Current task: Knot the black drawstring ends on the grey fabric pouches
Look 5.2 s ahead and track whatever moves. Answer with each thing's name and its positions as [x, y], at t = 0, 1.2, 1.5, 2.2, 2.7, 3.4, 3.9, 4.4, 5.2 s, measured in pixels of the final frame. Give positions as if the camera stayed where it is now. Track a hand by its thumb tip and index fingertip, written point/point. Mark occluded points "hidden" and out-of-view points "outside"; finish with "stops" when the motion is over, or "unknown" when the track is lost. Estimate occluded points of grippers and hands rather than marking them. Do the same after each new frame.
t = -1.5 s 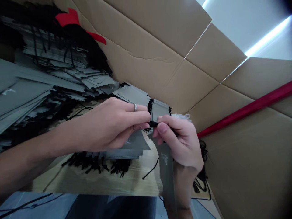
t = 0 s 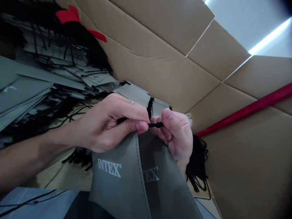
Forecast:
grey INTEX drawstring pouch: [119, 176] [114, 165] [102, 176] [111, 171] [108, 173] [106, 175] [127, 161] [126, 160] [104, 150]
grey INTEX drawstring pouch: [164, 179] [154, 164] [155, 163] [149, 168] [143, 165] [143, 168] [160, 159] [159, 158] [147, 156]
left hand: [150, 124]/[131, 137] [152, 125]/[144, 132] [149, 124]/[138, 132] [153, 121]/[137, 135] [155, 125]/[145, 138] [152, 124]/[144, 138] [149, 121]/[143, 132] [144, 124]/[145, 130] [140, 118]/[142, 119]
right hand: [166, 106]/[166, 139] [151, 121]/[154, 119] [157, 117]/[163, 117] [161, 124]/[167, 123] [157, 122]/[163, 115] [162, 116]/[158, 113] [151, 123]/[156, 123] [154, 122]/[158, 122] [146, 124]/[148, 125]

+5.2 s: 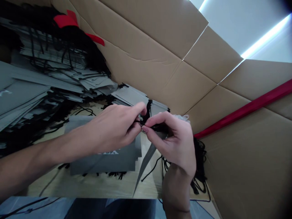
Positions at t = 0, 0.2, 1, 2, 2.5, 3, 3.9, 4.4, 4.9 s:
grey INTEX drawstring pouch: [103, 155] [95, 135] [93, 130] [119, 164] [121, 182] [92, 173] [95, 162] [115, 152] [136, 107]
grey INTEX drawstring pouch: [146, 159] [142, 157] [140, 152] [157, 173] [149, 178] [146, 159] [148, 148] [159, 145] [160, 151]
left hand: [139, 121]/[141, 122] [138, 118]/[137, 122] [138, 117]/[136, 123] [139, 130]/[131, 145] [136, 128]/[145, 153] [133, 116]/[130, 138] [145, 118]/[133, 129] [136, 120]/[136, 123] [130, 97]/[137, 98]
right hand: [145, 127]/[147, 129] [147, 125]/[145, 123] [146, 120]/[147, 127] [141, 139]/[152, 149] [150, 119]/[153, 143] [141, 123]/[141, 130] [149, 121]/[149, 119] [161, 112]/[162, 114] [161, 120]/[159, 120]

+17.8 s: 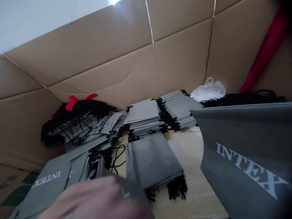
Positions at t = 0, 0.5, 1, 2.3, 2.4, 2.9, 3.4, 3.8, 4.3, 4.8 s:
grey INTEX drawstring pouch: hidden hidden [232, 200] [184, 207] [188, 210] outside hidden outside hidden outside
grey INTEX drawstring pouch: hidden hidden [152, 188] [127, 214] [130, 212] [143, 213] [151, 184] [137, 178] [135, 179] [135, 176]

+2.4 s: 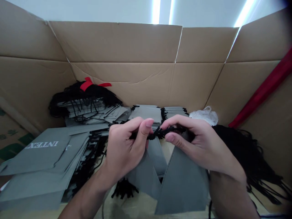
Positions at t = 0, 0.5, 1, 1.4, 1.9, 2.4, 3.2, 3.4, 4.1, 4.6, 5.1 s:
grey INTEX drawstring pouch: [183, 181] [184, 183] [211, 188] [183, 184] [184, 188] [180, 187] [172, 151] [170, 153] [173, 160] [174, 180] [171, 158]
grey INTEX drawstring pouch: [145, 175] [155, 176] [165, 160] [158, 153] [158, 153] [157, 152] [158, 147] [157, 148] [154, 162] [150, 171] [154, 159]
left hand: [153, 118]/[150, 139] [162, 140]/[166, 136] [159, 133]/[167, 131] [155, 130]/[163, 127] [153, 129]/[164, 127] [152, 129]/[164, 127] [156, 130]/[169, 127] [155, 130]/[169, 129] [163, 141]/[170, 144] [152, 135]/[164, 144] [159, 138]/[159, 144]
right hand: [159, 137]/[160, 133] [164, 134]/[170, 134] [188, 137]/[190, 141] [174, 129]/[176, 137] [173, 124]/[173, 135] [175, 119]/[174, 133] [168, 131]/[166, 134] [168, 131]/[165, 134] [169, 134]/[168, 138] [167, 141]/[166, 140] [167, 133]/[165, 135]

